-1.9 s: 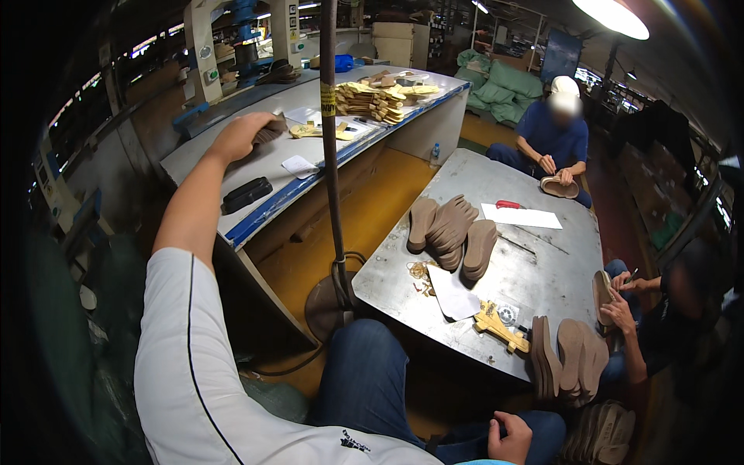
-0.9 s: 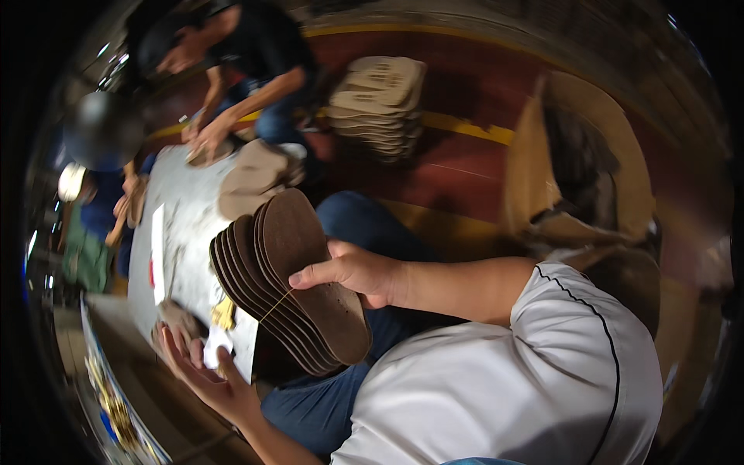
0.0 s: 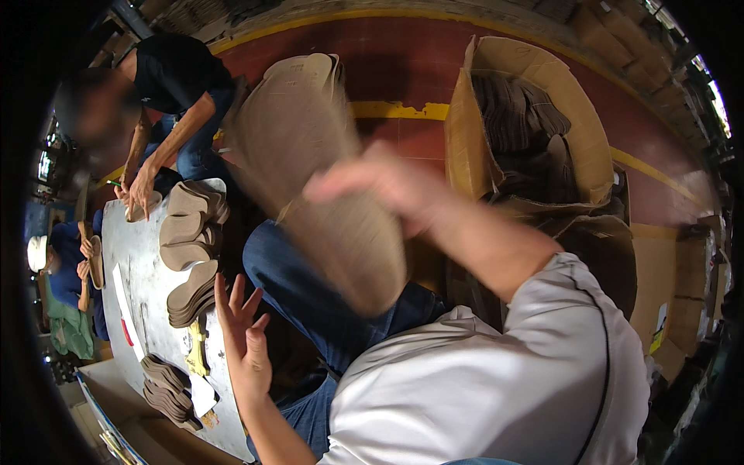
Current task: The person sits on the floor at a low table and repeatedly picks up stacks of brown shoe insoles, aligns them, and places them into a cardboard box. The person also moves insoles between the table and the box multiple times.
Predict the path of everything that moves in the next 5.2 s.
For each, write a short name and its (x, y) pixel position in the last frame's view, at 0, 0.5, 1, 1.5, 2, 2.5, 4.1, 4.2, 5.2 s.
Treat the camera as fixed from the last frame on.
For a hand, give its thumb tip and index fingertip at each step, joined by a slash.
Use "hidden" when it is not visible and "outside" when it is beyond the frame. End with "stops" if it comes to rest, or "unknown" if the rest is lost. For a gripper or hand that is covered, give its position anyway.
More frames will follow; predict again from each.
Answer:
banded bundle of brown insoles: (320, 192) (545, 146) (535, 130) hidden hidden hidden hidden hidden hidden
left hand: (252, 332)/(219, 281) (229, 347)/(227, 338) (218, 369)/(217, 361) (241, 408)/(227, 396) outside (189, 452)/(192, 445) (187, 408)/(193, 376) (209, 410)/(218, 378) (184, 415)/(204, 376)
right hand: (319, 193)/(314, 191) (544, 131)/(551, 130) (523, 99)/(543, 96) (241, 267)/(210, 253) (290, 344)/(275, 338) (259, 341)/(248, 336) (238, 424)/(248, 403) (262, 430)/(268, 413) (214, 428)/(249, 412)

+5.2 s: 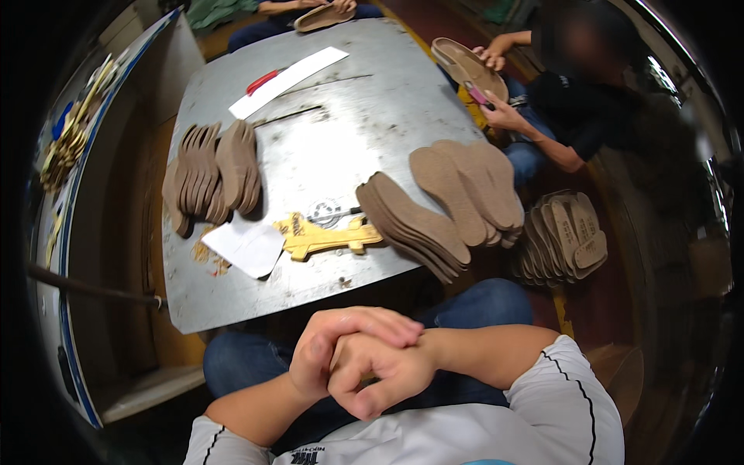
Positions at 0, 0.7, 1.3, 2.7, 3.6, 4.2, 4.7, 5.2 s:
stack of brown insoles: (413, 224) (413, 224) (413, 224) (413, 224) (426, 200) (417, 194) (416, 192) (415, 209)
left hand: (316, 339)/(398, 338) (275, 323)/(343, 256) (332, 286)/(354, 267) (288, 272)/(267, 268) (330, 262)/(332, 253) (347, 278)/(342, 256) (348, 283)/(342, 256) (341, 274)/(334, 258)
right hand: (348, 403)/(378, 407) (377, 310)/(315, 310) (396, 228)/(309, 250) (418, 203)/(431, 166) (427, 194)/(446, 169) (422, 234)/(446, 174) (420, 230)/(445, 177) (403, 210)/(408, 186)

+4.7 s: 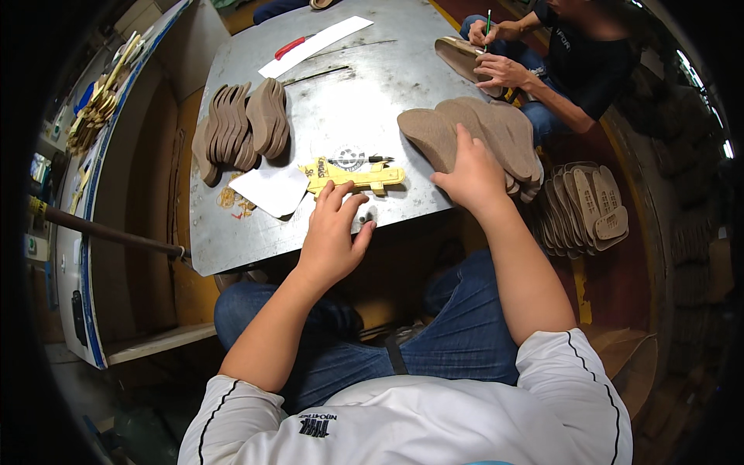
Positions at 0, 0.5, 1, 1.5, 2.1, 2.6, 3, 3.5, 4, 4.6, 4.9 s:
yellow insole template: (352, 178) (352, 178) (361, 179) (375, 173) (150, 74) (83, 118) hidden hidden hidden hidden hidden
yellow insole template: hidden hidden hidden (78, 196) (78, 196) (78, 196) (78, 196) (74, 183) (221, 98) (518, 185) (517, 209)
left hand: (368, 225)/(363, 199) (361, 214)/(355, 198) (354, 206)/(346, 206) (344, 205)/(325, 204) (339, 220)/(320, 201) (357, 232)/(347, 210) (358, 237)/(350, 215) (342, 229)/(331, 214) (334, 213)/(322, 194) (251, 172)/(246, 165) (216, 247)/(215, 241)
right hand: (439, 178)/(464, 129) (421, 151)/(426, 129) (399, 195)/(389, 156) (427, 173)/(428, 141) (162, 66)/(142, 68) (90, 123)/(86, 120) (103, 139)/(94, 135) (86, 166)/(87, 159) (299, 71)/(292, 80) (574, 204)/(560, 204) (569, 218)/(555, 217)

